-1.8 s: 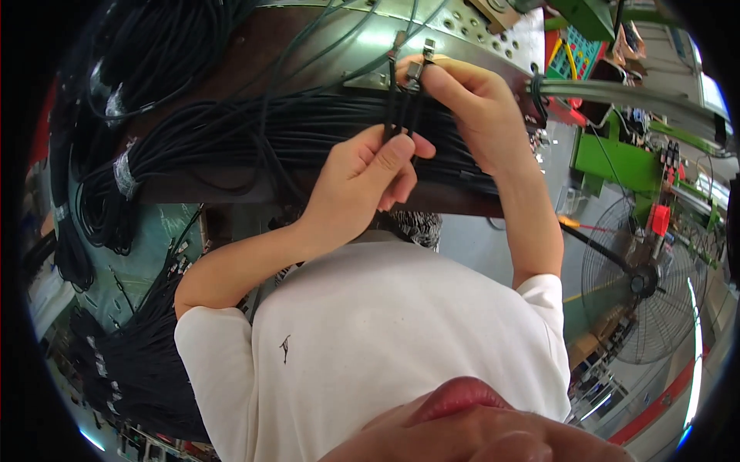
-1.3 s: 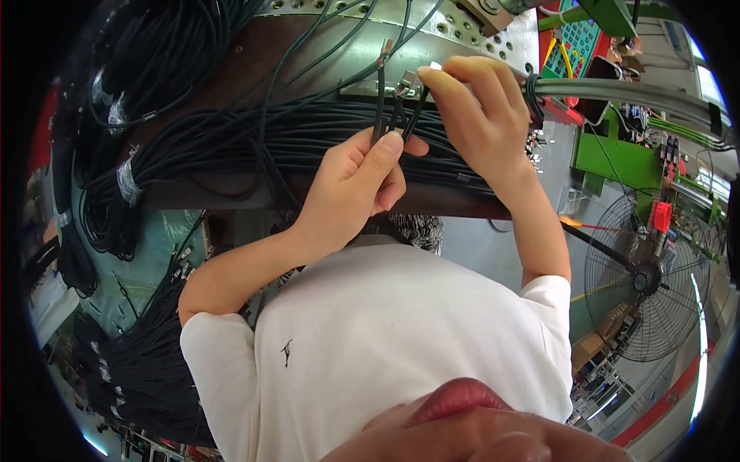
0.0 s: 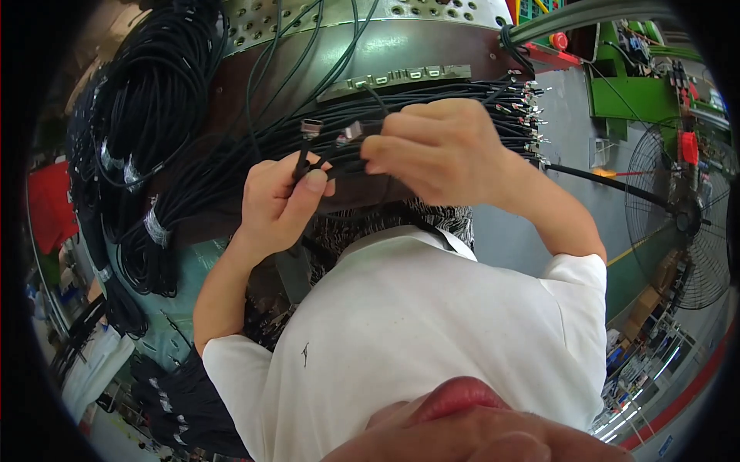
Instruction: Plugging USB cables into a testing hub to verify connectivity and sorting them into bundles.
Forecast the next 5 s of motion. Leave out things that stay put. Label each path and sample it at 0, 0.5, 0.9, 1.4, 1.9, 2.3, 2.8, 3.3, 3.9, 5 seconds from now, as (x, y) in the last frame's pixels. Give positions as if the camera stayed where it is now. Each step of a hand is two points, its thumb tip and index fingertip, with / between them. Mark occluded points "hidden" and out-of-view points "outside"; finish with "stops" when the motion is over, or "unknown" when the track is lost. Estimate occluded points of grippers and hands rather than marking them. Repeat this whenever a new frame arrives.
bunch of black USB cables: (314, 162) (328, 174) (432, 130) (392, 123) (364, 144) (355, 142) (390, 122) (399, 148) (418, 137) (405, 157)
bunch of black USB cables: (283, 87) (283, 87) (283, 87) (283, 87) (283, 87) (283, 87) (283, 87) (283, 87) (283, 87) (337, 80)
left hand: (318, 170)/(325, 168) (308, 195)/(313, 193) (420, 145)/(431, 153) (396, 134)/(416, 140) (367, 111)/(405, 134) (362, 106)/(399, 133) (412, 135)/(435, 170) (414, 110)/(428, 150) (345, 51)/(334, 50) outside/(380, 15)
right hand: (380, 158)/(388, 145) (563, 103)/(567, 98) (462, 127)/(461, 98) (430, 83)/(424, 64) (401, 102)/(396, 91) (401, 101)/(400, 93) (432, 69)/(421, 58) (437, 83)/(418, 74) (449, 79)/(449, 69) outside

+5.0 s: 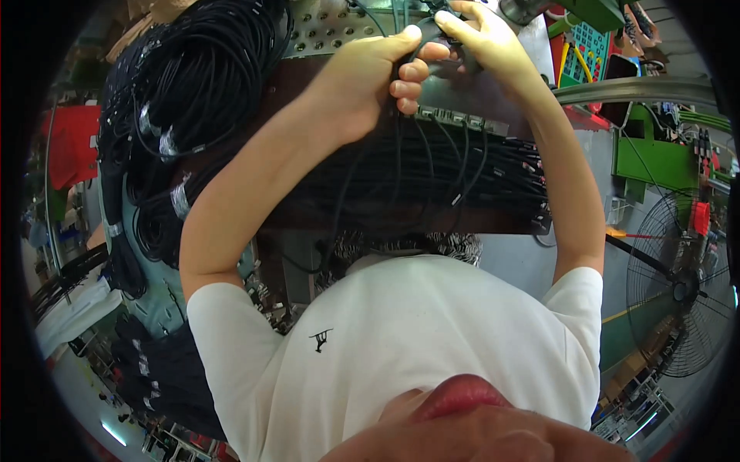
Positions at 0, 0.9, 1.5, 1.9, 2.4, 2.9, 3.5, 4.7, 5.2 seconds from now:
bunch of black USB cables: (445, 196) (445, 196) (445, 196) (445, 196) (445, 196) (452, 189) (383, 105) (395, 93) (389, 94)
bunch of black USB cables: (391, 110) (348, 203) (234, 166) (167, 121) (233, 70) (233, 70) hidden hidden hidden
slotted metal fixture bar: (445, 118) (445, 118) (445, 118) (445, 118) (461, 115) (445, 81) hidden hidden hidden
slotted metal fixture bar: hidden (412, 45) (419, 46) (425, 55) (451, 80) stops
black plastic molding runner: hidden (423, 55) (426, 52) (520, 100) (609, 175) hidden hidden hidden hidden
left hand: (418, 31)/(443, 57) (355, 210)/(385, 234) (149, 118)/(193, 120) (272, 53)/(265, 41) (395, 111)/(397, 79) (426, 96)/(431, 79) outside outside outside
right hand: (449, 13)/(453, 11) (435, 70)/(432, 34) (426, 68)/(443, 37) (430, 45)/(458, 43) (603, 152)/(611, 169) (456, 93)/(448, 75) outside outside (468, 4)/outside

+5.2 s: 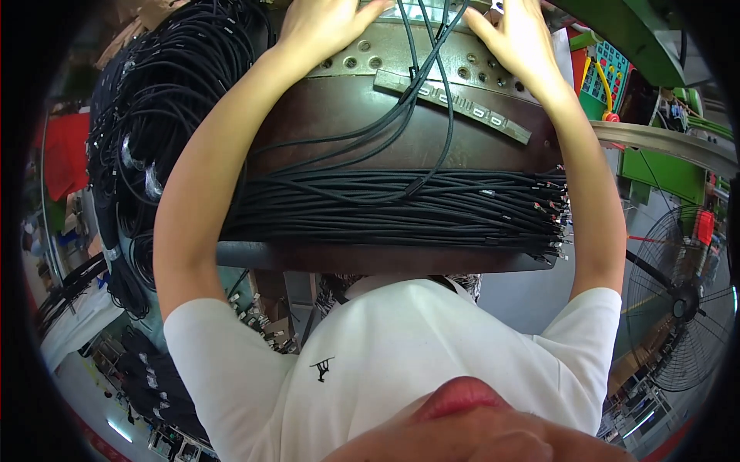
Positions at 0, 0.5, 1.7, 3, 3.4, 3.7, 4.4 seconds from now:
slotted metal fixture bar: (453, 103) (453, 103) (445, 98) (496, 130) stops
bunch of black USB cables: hidden hidden hidden (485, 198) (537, 225) (496, 215) (444, 207)
left hand: outside (294, 259)/(290, 254) (486, 295)/(511, 235) (481, 211)/(461, 204) (541, 245)/(529, 247) (497, 238)/(491, 241) (439, 217)/(457, 221)
right hand: (470, 9)/outside (499, 249)/(508, 234) (481, 124)/(482, 94) (504, 241)/(508, 246) (557, 266)/(541, 234) (524, 216)/(495, 197) (490, 156)/(491, 151)

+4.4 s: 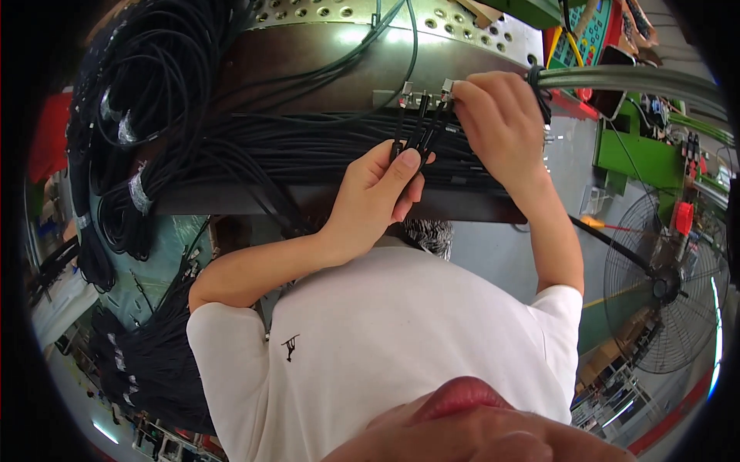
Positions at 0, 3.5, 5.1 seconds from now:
bunch of black USB cables: (414, 141) (357, 150) (435, 165)
left hand: (409, 147)/(428, 159) (299, 137)/(305, 152) (434, 139)/(454, 158)
right hand: (462, 96)/(463, 87) (455, 134)/(465, 127) (480, 113)/(478, 101)

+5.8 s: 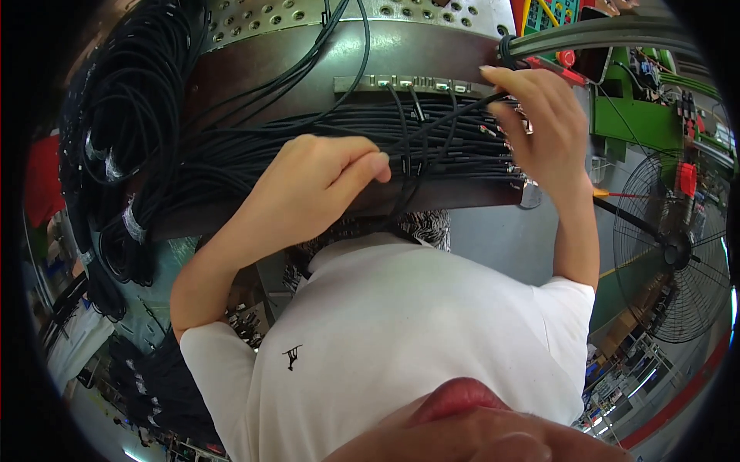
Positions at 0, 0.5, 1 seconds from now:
bunch of black USB cables: (414, 156) (417, 158) (438, 162)
left hand: (386, 163)/(380, 182) (378, 182)/(365, 197) (418, 177)/(412, 158)
right hand: (483, 116)/(483, 93) (524, 105)/(524, 91) (469, 94)/(470, 84)

